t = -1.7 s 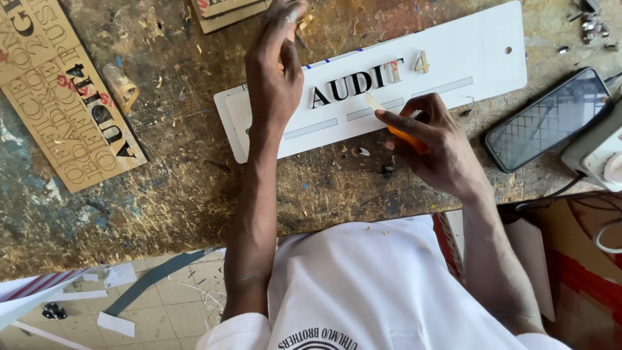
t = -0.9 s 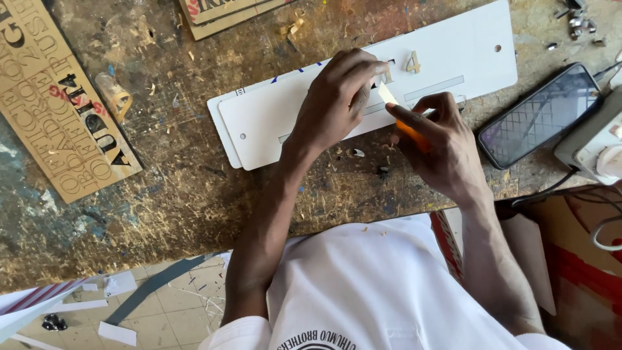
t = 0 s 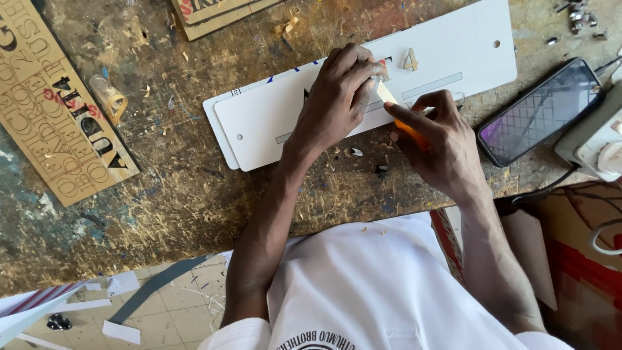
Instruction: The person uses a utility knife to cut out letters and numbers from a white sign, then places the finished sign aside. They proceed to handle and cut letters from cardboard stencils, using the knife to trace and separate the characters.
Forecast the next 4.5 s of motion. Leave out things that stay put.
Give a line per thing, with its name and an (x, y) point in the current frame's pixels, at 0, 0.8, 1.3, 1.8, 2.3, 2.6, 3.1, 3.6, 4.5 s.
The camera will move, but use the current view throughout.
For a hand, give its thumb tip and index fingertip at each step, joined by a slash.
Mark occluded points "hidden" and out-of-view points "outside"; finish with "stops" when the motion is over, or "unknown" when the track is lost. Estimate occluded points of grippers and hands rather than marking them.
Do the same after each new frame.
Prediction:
left hand: (371, 80)/(382, 72) (364, 85)/(383, 74) (360, 85)/(384, 74) (362, 88)/(383, 81) (365, 88)/(389, 76) (377, 83)/(384, 80) (375, 84)/(384, 74) (368, 61)/(376, 62) (349, 48)/(355, 38)
right hand: (395, 134)/(390, 104) (395, 136)/(389, 104) (396, 136)/(391, 105) (396, 136)/(392, 105) (395, 133)/(397, 104) (404, 132)/(405, 103) (404, 136)/(404, 104) (402, 134)/(402, 103) (406, 110)/(406, 78)

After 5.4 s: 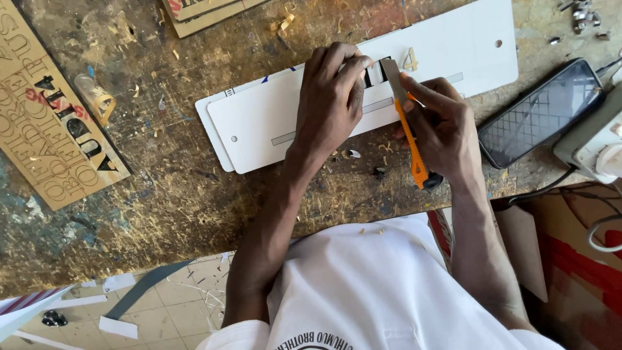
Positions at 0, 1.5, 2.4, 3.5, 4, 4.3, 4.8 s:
orange utility knife: (408, 124) (409, 125) (409, 125) (410, 124) (406, 124) (409, 127) (418, 112)
left hand: (353, 75)/(367, 59) (355, 75)/(369, 61) (356, 80)/(371, 59) (357, 74)/(369, 57) (361, 78)/(370, 57) (359, 78)/(371, 63) (363, 56)/(357, 54)
right hand: (406, 103)/(401, 77) (407, 104)/(399, 78) (407, 104)/(399, 77) (409, 107)/(404, 78) (402, 106)/(398, 76) (403, 114)/(397, 83) (415, 117)/(415, 77)

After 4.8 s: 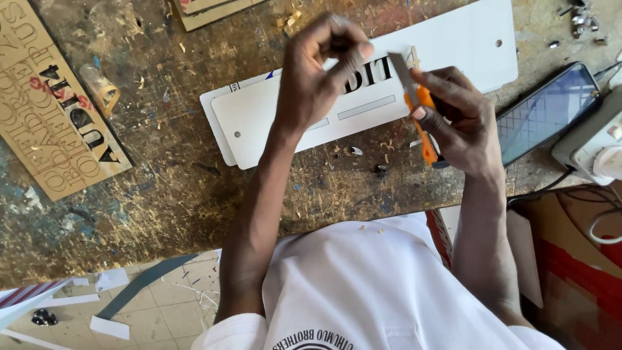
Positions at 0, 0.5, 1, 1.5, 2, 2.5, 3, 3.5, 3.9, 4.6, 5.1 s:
orange utility knife: (421, 109) (443, 100) (426, 120) (436, 121) stops
left hand: (369, 52)/(363, 50) (292, 15)/outside (334, 22)/(338, 16) (396, 68)/(409, 55) (410, 88)/(414, 62) (412, 87)/(415, 58) (410, 86)/(414, 60) (412, 87)/(414, 62) (411, 88)/(413, 64) (410, 86)/(416, 58) (411, 86)/(414, 67)
right hand: (418, 114)/(419, 75) (428, 113)/(443, 64) (409, 130)/(414, 93) (427, 128)/(427, 88) stops

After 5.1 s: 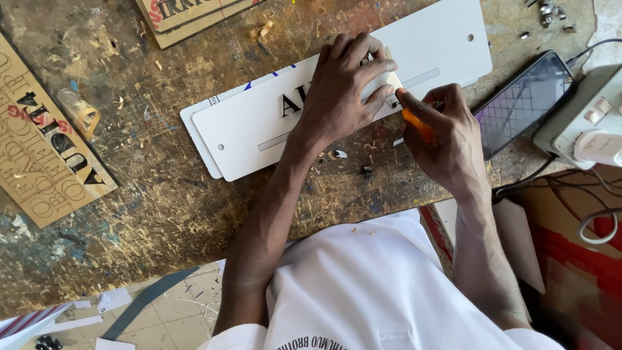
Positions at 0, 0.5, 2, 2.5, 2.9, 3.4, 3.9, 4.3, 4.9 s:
orange utility knife: (416, 120) (416, 118) (430, 110) stops
left hand: (389, 88)/(390, 69) (394, 88)/(390, 70) (381, 59)/(382, 62) (376, 53)/(379, 58) (375, 61)/(375, 65) (379, 63)/(376, 68) (385, 55)/(385, 60) (384, 50)/(384, 55) (382, 69)/(384, 46)
right hand: (405, 127)/(403, 89) (406, 123)/(404, 88) (410, 113)/(421, 78) stops

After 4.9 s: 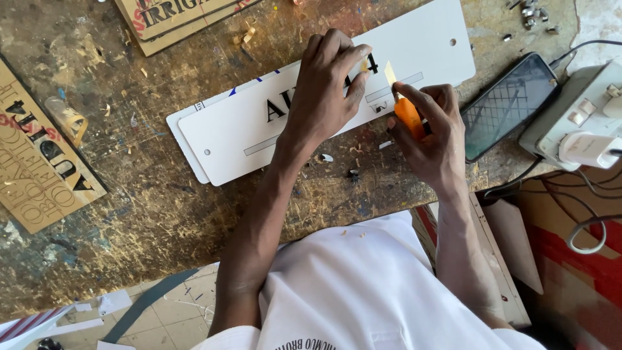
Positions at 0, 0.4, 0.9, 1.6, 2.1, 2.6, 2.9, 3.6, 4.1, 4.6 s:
orange utility knife: (409, 116) (408, 114) (409, 115) (409, 115) (410, 113) (412, 111) (474, 52) (491, 22) stops
left hand: (365, 74)/(365, 51) (361, 67)/(357, 70) (368, 71)/(364, 63) (366, 39)/(364, 41) (232, 36)/(251, 9) (219, 34)/(226, 36) (249, 64)/(258, 52) (291, 126)/(270, 89) (312, 158)/(276, 86) (310, 157)/(272, 87)
right hand: (390, 119)/(400, 85) (392, 118)/(398, 84) (391, 118)/(399, 83) (391, 119)/(400, 84) (391, 121)/(401, 83) (392, 117)/(402, 80) (454, 53)/(475, 12) (382, 121)/(365, 105) (382, 140)/(365, 117) (390, 114)/(388, 111)

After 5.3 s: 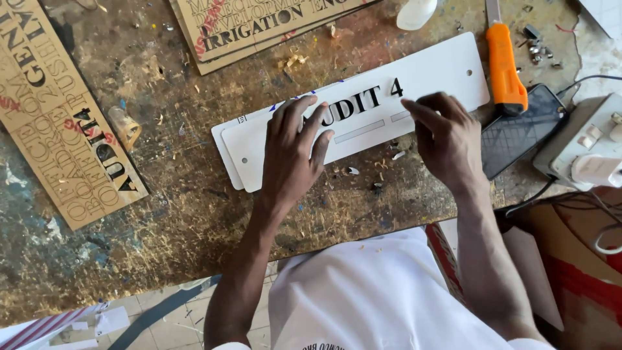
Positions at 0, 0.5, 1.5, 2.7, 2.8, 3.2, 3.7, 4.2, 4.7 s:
left hand: (331, 132)/(327, 106) (368, 113)/(388, 89) (344, 100)/(364, 87) (313, 105)/(359, 91) (316, 106)/(358, 94) (331, 103)/(347, 106) (313, 121)/(337, 112) (309, 123)/(336, 118) (323, 164)/(304, 110)
right hand: (419, 113)/(403, 106) (413, 105)/(398, 103) (395, 114)/(377, 100) (380, 124)/(360, 105) (380, 125)/(360, 106) (376, 119)/(354, 106) (372, 118)/(349, 105) (375, 117)/(348, 110) (387, 119)/(377, 108)

